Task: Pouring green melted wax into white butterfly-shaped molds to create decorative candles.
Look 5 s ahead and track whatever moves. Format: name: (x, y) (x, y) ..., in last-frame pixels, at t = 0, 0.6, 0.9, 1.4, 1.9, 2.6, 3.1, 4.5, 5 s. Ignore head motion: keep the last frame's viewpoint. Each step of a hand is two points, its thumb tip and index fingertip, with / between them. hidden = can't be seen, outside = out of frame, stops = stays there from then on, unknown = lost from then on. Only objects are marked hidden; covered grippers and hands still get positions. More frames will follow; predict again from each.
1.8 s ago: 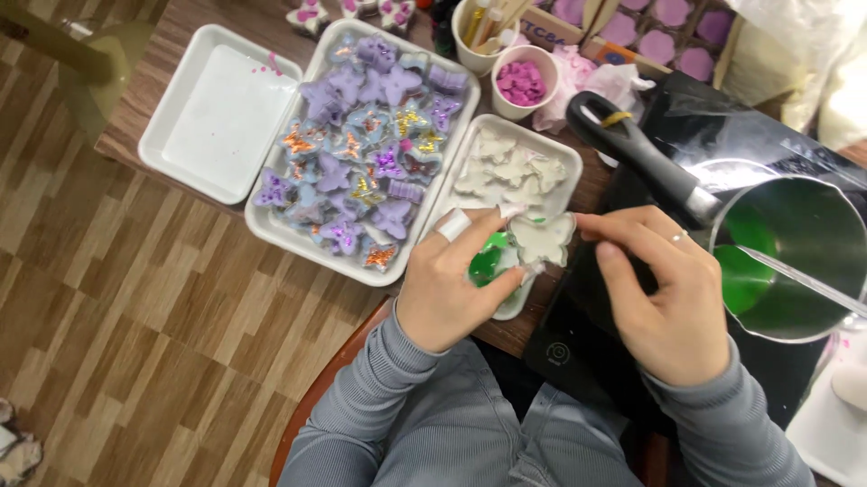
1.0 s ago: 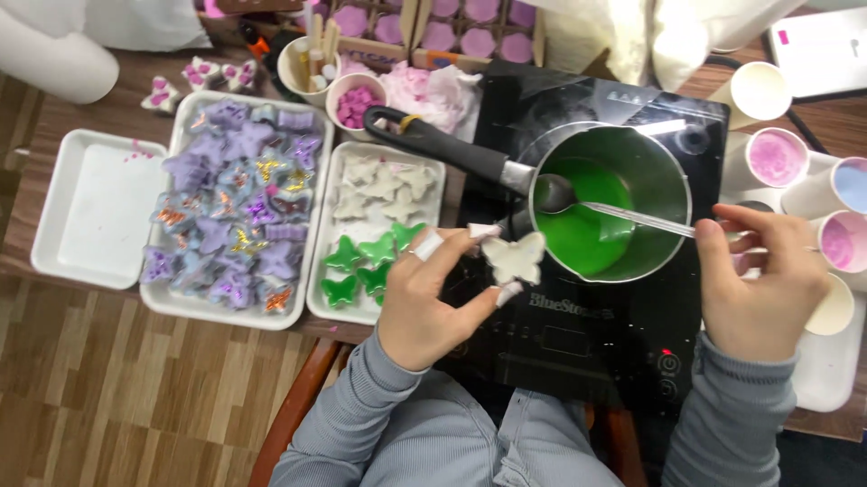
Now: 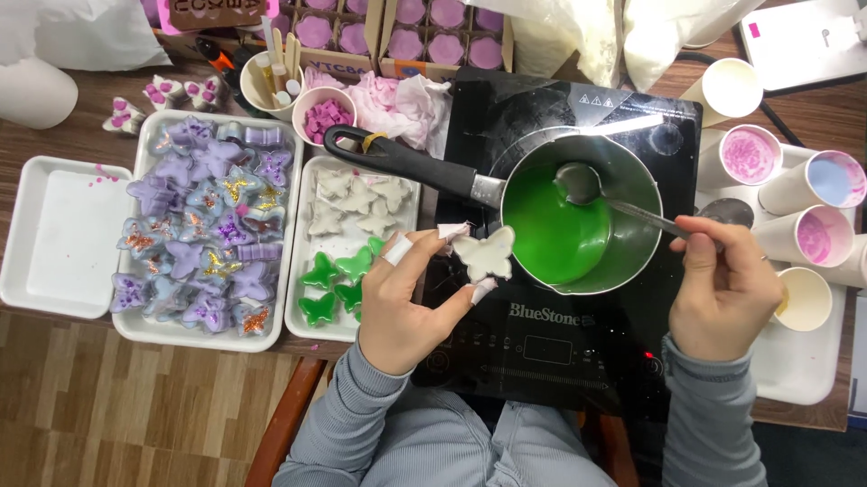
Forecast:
butterfly-shaped mold: (485, 254) (486, 249) (512, 248) (545, 237) (542, 236) (539, 237) (534, 235) (541, 229) (542, 231)
metal spoon with patterned handle: (634, 212) (598, 250) (628, 229) (677, 223) (670, 247) (697, 199) (625, 211) (669, 212) (667, 231)
left hand: (476, 286)/(456, 229) (479, 280)/(457, 222) (506, 274)/(484, 218) (536, 266)/(524, 205) (540, 264)/(526, 203) (527, 268)/(514, 208) (525, 269)/(507, 211) (541, 258)/(524, 200) (541, 261)/(526, 200)
right hand: (691, 230)/(682, 226) (689, 255)/(666, 253) (741, 247)/(717, 250) (825, 257)/(792, 262) (832, 301)/(790, 298) (822, 250)/(790, 249) (693, 226)/(677, 225) (812, 232)/(782, 242) (830, 273)/(790, 279)

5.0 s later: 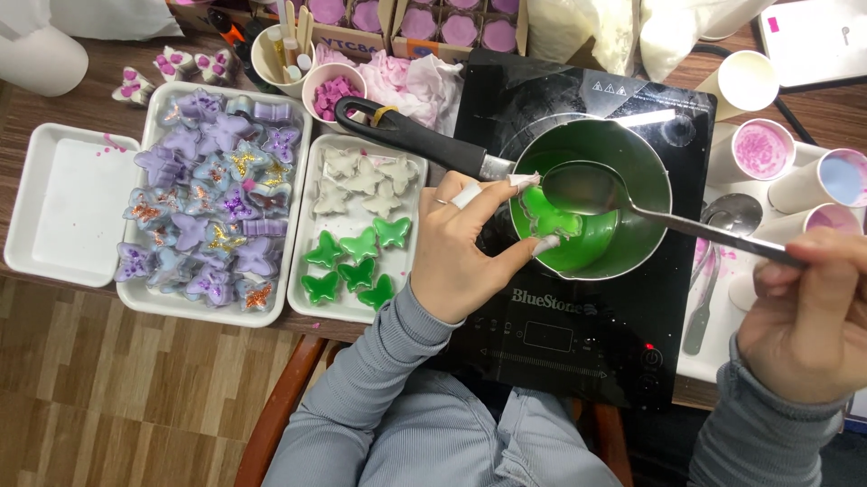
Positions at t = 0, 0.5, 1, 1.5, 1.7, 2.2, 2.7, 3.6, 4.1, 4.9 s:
butterfly-shaped mold: (549, 215) (550, 213) (544, 211) (542, 210) (540, 207) (547, 207) (554, 212) (555, 213) (548, 215) (514, 224)
metal spoon with patterned handle: (673, 222) (704, 206) (638, 195) (608, 236) (631, 220) (710, 187) (681, 199) (690, 184) (616, 206) (600, 202)
left hand: (546, 246)/(534, 183) (543, 247)/(529, 186) (534, 247)/(517, 186) (530, 248)/(515, 188) (525, 243)/(512, 188) (541, 244)/(526, 183) (552, 243)/(538, 181) (546, 248)/(529, 186) (540, 251)/(523, 188) (500, 261)/(484, 199)
right hand: (837, 265)/(796, 271) (862, 263)/(820, 262) (710, 211)/(692, 214) (698, 230)/(677, 235) (727, 223)/(704, 228) (852, 210)/(819, 224) (830, 219)/(794, 233) (811, 212)/(787, 221) (700, 206)/(683, 204) (600, 244)/(628, 197)

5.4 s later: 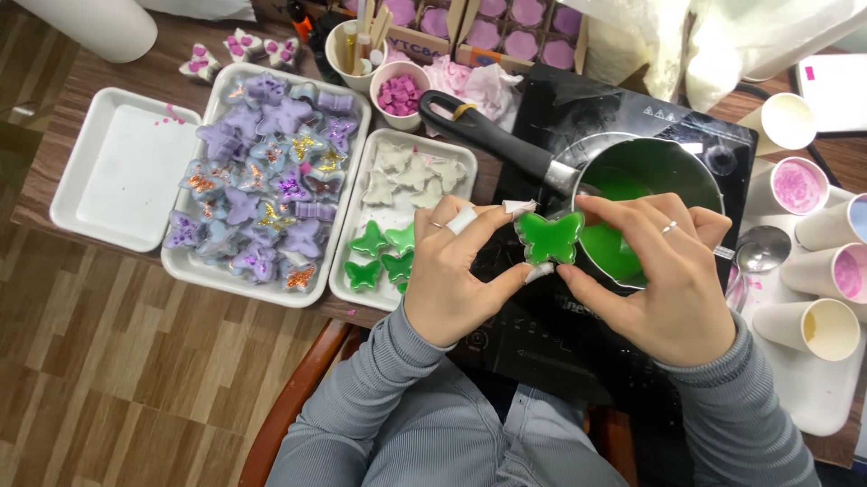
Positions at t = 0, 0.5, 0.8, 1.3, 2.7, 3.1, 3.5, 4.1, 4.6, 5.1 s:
butterfly-shaped mold: (550, 238) (468, 242) (431, 240) (384, 221) (389, 193) stops
butterfly-shaped mold: (381, 189) (381, 189) (381, 189) (381, 189) (388, 176) (392, 176) (391, 174) (378, 172) (368, 164) (367, 158)
left hand: (529, 270)/(525, 210) (458, 273)/(450, 216) (423, 272)/(409, 217) (384, 259)/(358, 207) (367, 193)/(360, 175) (373, 193)/(364, 180) (380, 194)/(365, 178) (366, 190)/(350, 165) (359, 184)/(341, 158) (356, 180)/(336, 153)
right hand: (565, 272)/(582, 202) (489, 274)/(494, 215) (453, 271)/(456, 215) (403, 253)/(407, 203) (402, 219)/(411, 182) (405, 220)/(412, 182) (407, 220)/(414, 181) (411, 220)/(416, 181) (409, 219)/(415, 182) (402, 215)/(409, 178)

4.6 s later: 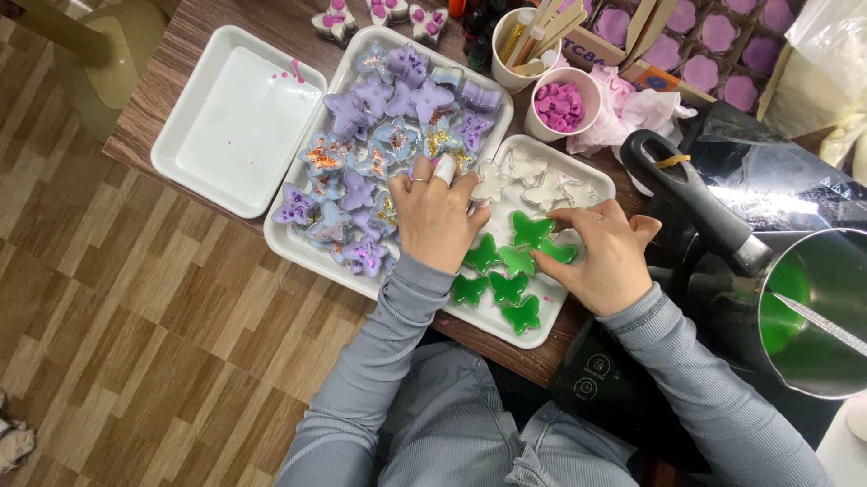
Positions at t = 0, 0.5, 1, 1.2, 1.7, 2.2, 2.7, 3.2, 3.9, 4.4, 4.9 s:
butterfly-shaped mold: (531, 230) (520, 225) (512, 220) (511, 219) (506, 222) (502, 222) (502, 227) (500, 233) (500, 241) stops
butterfly-shaped mold: (489, 184) (495, 181) (496, 181) (494, 182) (492, 184) (490, 184) (489, 183) (487, 183) (496, 192) (545, 240) (655, 329)
left hand: (488, 211)/(476, 180) (492, 211)/(479, 180) (489, 214)/(471, 181) (485, 216)/(470, 181) (486, 216)/(468, 183) (483, 215)/(466, 183) (484, 214)/(465, 182) (482, 211)/(464, 182) (490, 221)/(474, 187) (528, 272)/(519, 232) (630, 348)/(634, 313)
right hand: (535, 259)/(551, 221) (523, 251)/(538, 211) (520, 244)/(529, 204) (517, 243)/(525, 204) (511, 244)/(519, 207) (511, 244)/(515, 208) (510, 249)/(514, 210) (509, 255)/(515, 216) (509, 255)/(515, 209) (548, 270)/(570, 228) (646, 356)/(676, 319)

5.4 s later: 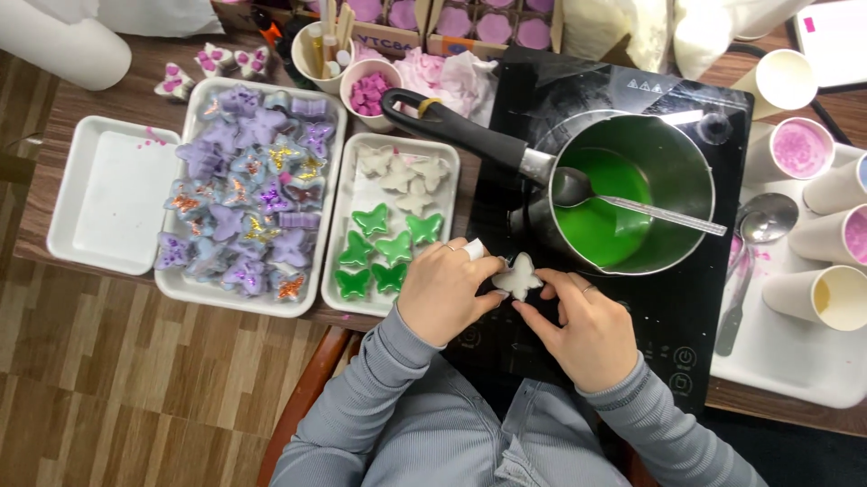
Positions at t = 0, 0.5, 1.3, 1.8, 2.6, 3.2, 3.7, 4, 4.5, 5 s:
butterfly-shaped mold: (518, 277) (532, 281) (534, 278) (530, 277) (532, 262) (595, 260) (610, 254) (612, 240) (604, 230) (597, 228)
metal spoon with patterned handle: (639, 208) (639, 208) (633, 212) (626, 212) (630, 246) (666, 216) (702, 212) (714, 218) (690, 229) (692, 244)
left hand: (502, 297)/(498, 270) (514, 299)/(515, 271) (534, 304)/(527, 263) (526, 304)/(515, 251) (525, 286)/(512, 230) (583, 289)/(560, 219) (598, 283)/(580, 212) (598, 268)/(571, 186) (606, 251)/(562, 159) (595, 252)/(560, 165)
right hand: (521, 306)/(539, 271) (563, 328)/(568, 291) (699, 223)/(717, 224) (678, 226)/(681, 208) (711, 246)/(694, 245) (794, 238)/(769, 238) (855, 252)/(823, 249) outside/(842, 273) outside/(818, 265) (865, 305)/(832, 296)

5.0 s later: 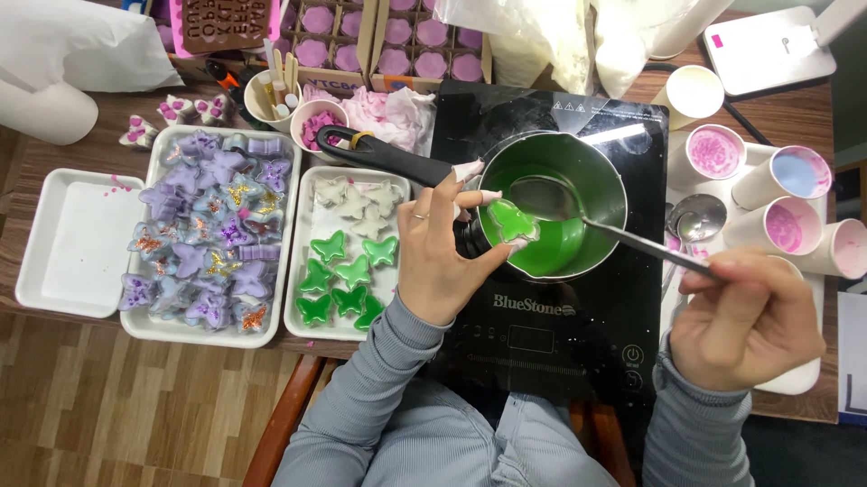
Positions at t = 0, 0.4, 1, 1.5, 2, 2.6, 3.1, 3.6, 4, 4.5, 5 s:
butterfly-shaped mold: (511, 222) (506, 225) (498, 217) (502, 220) (511, 221) (513, 217) (512, 218) (496, 207) (494, 204) (497, 210) (519, 218)
metal spoon with patterned handle: (616, 234) (632, 198) (564, 229) (579, 223) (630, 190) (617, 216) (620, 218) (601, 193) (569, 238) (600, 206) (637, 193)
left hand: (516, 245)/(467, 166) (507, 252)/(457, 172) (499, 246)/(448, 171) (504, 249)/(447, 167) (513, 245)/(463, 167) (523, 241)/(467, 154) (518, 239)/(466, 163) (505, 236)/(440, 154) (500, 236)/(436, 153) (502, 242)/(440, 156) (523, 243)/(467, 161)
right hand: (747, 272)/(724, 268) (743, 220)/(713, 226) (638, 222)/(623, 221) (661, 219)/(644, 220) (751, 201)/(722, 211) (739, 232)/(713, 236) (753, 248)/(725, 253) (668, 200)/(650, 204) (639, 222)/(624, 224) (697, 205)/(676, 211) (762, 195)/(732, 211)

